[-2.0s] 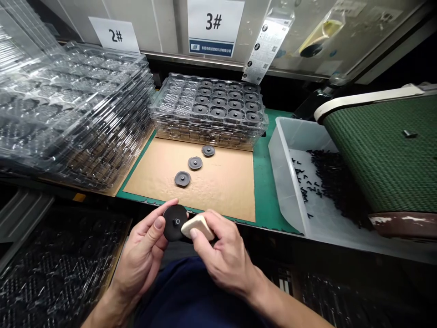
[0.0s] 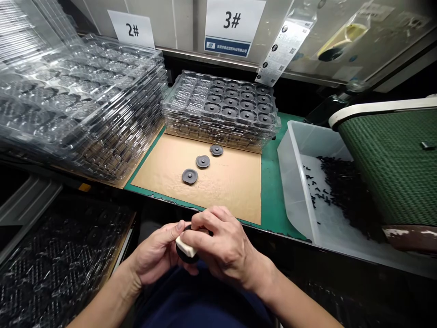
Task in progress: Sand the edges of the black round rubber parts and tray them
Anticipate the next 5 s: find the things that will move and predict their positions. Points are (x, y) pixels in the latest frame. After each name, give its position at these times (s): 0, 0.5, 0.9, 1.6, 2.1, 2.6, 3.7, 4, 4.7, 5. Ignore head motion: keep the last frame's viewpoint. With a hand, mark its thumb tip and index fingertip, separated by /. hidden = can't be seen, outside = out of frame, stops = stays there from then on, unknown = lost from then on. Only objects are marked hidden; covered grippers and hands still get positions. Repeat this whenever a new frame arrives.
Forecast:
cream sanding block: (185, 246) (198, 218) (197, 219) (198, 212) (185, 234) (203, 241) (202, 225) (208, 218) (219, 205) (217, 206)
black round rubber part: (188, 251) (187, 229) (187, 227) (183, 219) (184, 248) (188, 223) (141, 237) (44, 237) hidden hidden
left hand: (186, 220)/(199, 226) (182, 218)/(191, 209) (181, 218)/(189, 209) (177, 225)/(177, 198) (177, 226)/(189, 226) (193, 224)/(191, 203) (137, 221)/(145, 222) (43, 227)/(48, 225) (85, 220)/(84, 219) (160, 200)/(166, 193)
right hand: (195, 237)/(183, 237) (201, 220)/(195, 223) (201, 223)/(196, 226) (200, 214)/(200, 221) (191, 231)/(182, 232) (201, 218)/(201, 235) (196, 212)/(201, 215) unknown

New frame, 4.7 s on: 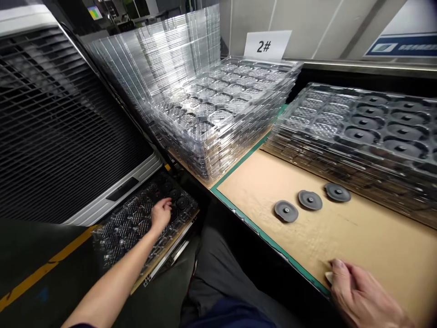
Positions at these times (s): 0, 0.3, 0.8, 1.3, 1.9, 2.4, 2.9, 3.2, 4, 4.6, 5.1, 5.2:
cream sanding block: (330, 277) (328, 277) (333, 282) outside (347, 309) outside outside outside (350, 304) (335, 320) (334, 306) (341, 309)
black round rubber part: (285, 211) (285, 211) (290, 212) (276, 279) (278, 266) (283, 275) (286, 276) (286, 278) (282, 278) (279, 279) (284, 293) (282, 281)
left hand: (175, 199)/(173, 198) (248, 222)/(255, 216) (301, 227)/(305, 203) (289, 281)/(285, 257) (302, 286)/(284, 241) (317, 312)/(291, 248) (319, 316)/(290, 248) (318, 316)/(291, 248) (289, 264)/(294, 250) (290, 262)/(295, 260) (297, 272)/(307, 271) (292, 265)/(299, 260)
right hand: (336, 261)/(335, 268) (341, 262)/(334, 267) (348, 268)/(333, 269) (295, 289)/(293, 315) (345, 306)/(336, 271) outside/(355, 319) outside/(351, 316) (359, 325)/(346, 308) (357, 323)/(338, 324) (343, 324)/outside (349, 320)/(329, 318) (347, 320)/(334, 327)

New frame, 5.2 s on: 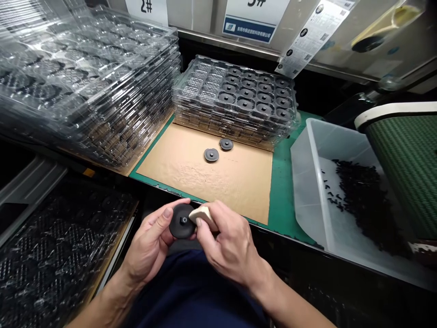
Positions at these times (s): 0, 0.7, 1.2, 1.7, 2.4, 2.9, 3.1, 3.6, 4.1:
cream sanding block: (203, 217) (188, 225) (185, 228) (192, 220) (195, 213) (188, 224) (195, 222) (200, 207) (197, 235)
black round rubber part: (182, 221) (182, 236) (181, 238) (182, 230) (185, 219) (185, 229) (186, 210) (183, 211) (186, 217)
left hand: (174, 207)/(187, 201) (183, 210)/(198, 212) (181, 210)/(195, 213) (182, 212)/(192, 214) (176, 213)/(184, 201) (179, 215)/(188, 209) (184, 221)/(180, 193) (180, 222)/(175, 191) (181, 211)/(188, 195)
right hand: (203, 221)/(201, 229) (198, 222)/(189, 222) (195, 222)/(185, 221) (198, 219)/(190, 223) (197, 215)/(194, 219) (197, 223)/(189, 225) (194, 219)/(199, 230) (200, 208)/(198, 213) (197, 214)/(198, 230)

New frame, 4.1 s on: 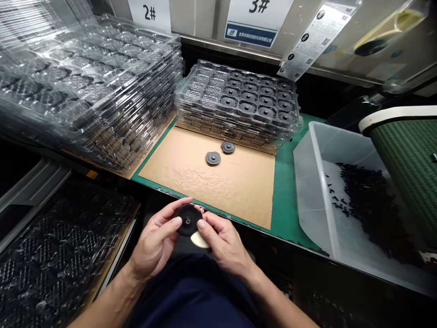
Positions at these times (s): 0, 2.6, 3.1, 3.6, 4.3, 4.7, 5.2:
cream sanding block: (199, 240) hidden (219, 246) (231, 218) (228, 222) (224, 232) (226, 230)
black round rubber part: (188, 220) (55, 104) stops
black round rubber part: (213, 159) (219, 192) (206, 225) (197, 218) (199, 227) stops
left hand: (183, 215)/(190, 199) (221, 203)/(225, 182) (209, 241)/(205, 205) (204, 228)/(198, 197) (205, 238)/(204, 204) (192, 217)/(202, 204) (194, 213)/(205, 207)

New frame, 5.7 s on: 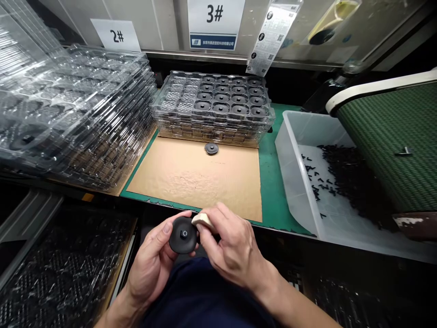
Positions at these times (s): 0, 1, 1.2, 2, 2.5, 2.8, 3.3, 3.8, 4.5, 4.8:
cream sanding block: (203, 221) (192, 232) (200, 225) (192, 231) (195, 228) (193, 226) (201, 219) (186, 234) (194, 229) (198, 214)
black round rubber part: (183, 234) (186, 248) (183, 228) (183, 245) (180, 218) (184, 239) (184, 226) (184, 247) (181, 220) (181, 227)
left hand: (174, 221)/(187, 213) (184, 228)/(197, 237) (173, 219)/(184, 208) (181, 227)/(196, 226) (178, 226)/(173, 204) (181, 225)/(193, 220) (177, 223)/(182, 206) (177, 228)/(189, 231) (184, 235)/(173, 205) (177, 238)/(175, 207)
right hand: (207, 227)/(204, 236) (199, 232)/(189, 232) (199, 227)/(195, 233) (196, 230)/(188, 232) (192, 226)/(195, 235) (197, 226)/(190, 227) (199, 221)/(196, 226) (193, 231)/(185, 234) (190, 228)/(197, 238) (198, 215)/(197, 220)

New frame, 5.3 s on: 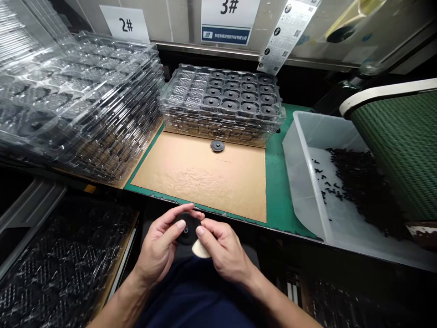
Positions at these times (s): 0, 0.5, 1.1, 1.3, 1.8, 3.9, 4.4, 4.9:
cream sanding block: (201, 249) (199, 250) (210, 237) (221, 204) (242, 192) hidden hidden (211, 223)
black round rubber part: (186, 229) (188, 225) (200, 218) (191, 204) (192, 118) hidden hidden hidden
black round rubber part: (217, 146) (217, 146) (217, 146) (217, 146) (217, 146) hidden hidden (151, 232)
left hand: (186, 220)/(191, 206) (202, 223)/(192, 198) (197, 212)/(197, 202) (193, 200)/(189, 195) (190, 113)/(184, 113) unknown
right hand: (197, 227)/(209, 245) (199, 228)/(204, 248) (209, 213)/(207, 234) (227, 192)/(219, 198) (240, 192)/(240, 181) unknown

